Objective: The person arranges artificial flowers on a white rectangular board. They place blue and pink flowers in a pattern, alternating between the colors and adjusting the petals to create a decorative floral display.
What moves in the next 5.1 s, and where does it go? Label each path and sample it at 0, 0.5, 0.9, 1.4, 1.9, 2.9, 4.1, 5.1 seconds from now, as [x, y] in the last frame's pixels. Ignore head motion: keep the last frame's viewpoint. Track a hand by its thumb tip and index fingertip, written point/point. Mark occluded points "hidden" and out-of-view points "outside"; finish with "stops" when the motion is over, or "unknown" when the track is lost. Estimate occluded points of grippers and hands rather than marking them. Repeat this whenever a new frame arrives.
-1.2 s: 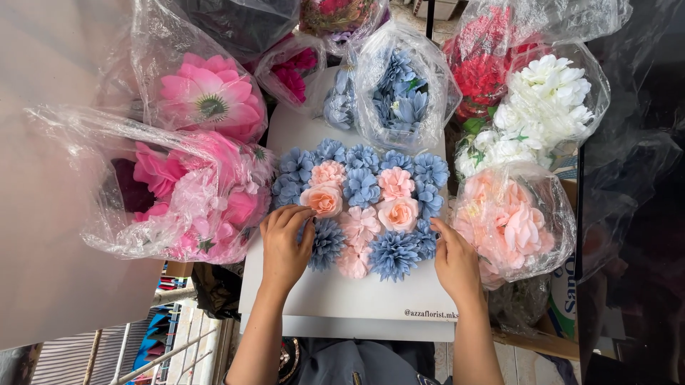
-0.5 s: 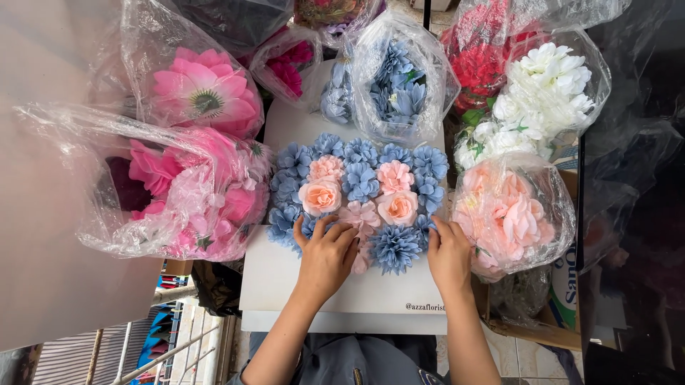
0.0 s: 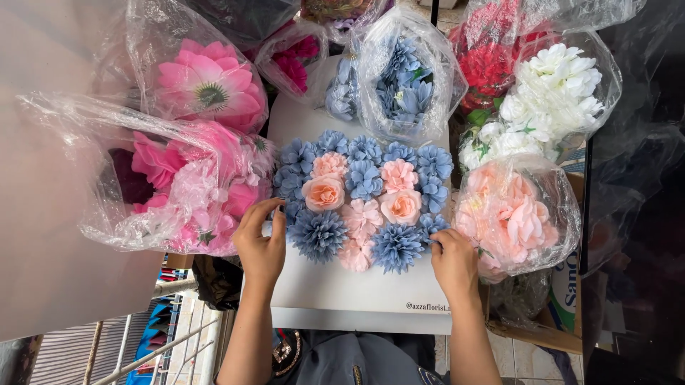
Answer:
left hand: [276, 211]/[282, 204] [281, 217]/[288, 213] [282, 218]/[289, 213] [284, 219]/[292, 214] [281, 221]/[287, 216] [308, 190]/[306, 180] [318, 193]/[313, 183] [284, 199]/[290, 185]
right hand: [434, 245]/[431, 241] [436, 232]/[430, 225] [432, 234]/[421, 229] [428, 245]/[420, 224] [446, 236]/[431, 216] [432, 232]/[413, 211] [434, 228]/[413, 209] [444, 236]/[427, 211]

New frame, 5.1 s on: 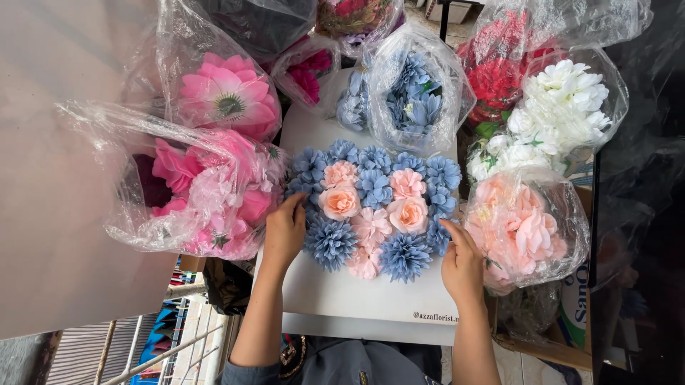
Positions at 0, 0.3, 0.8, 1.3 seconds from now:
left hand: [299, 206]/[305, 193] [301, 195]/[295, 179] [302, 192]/[309, 169] [310, 164]/[302, 145]

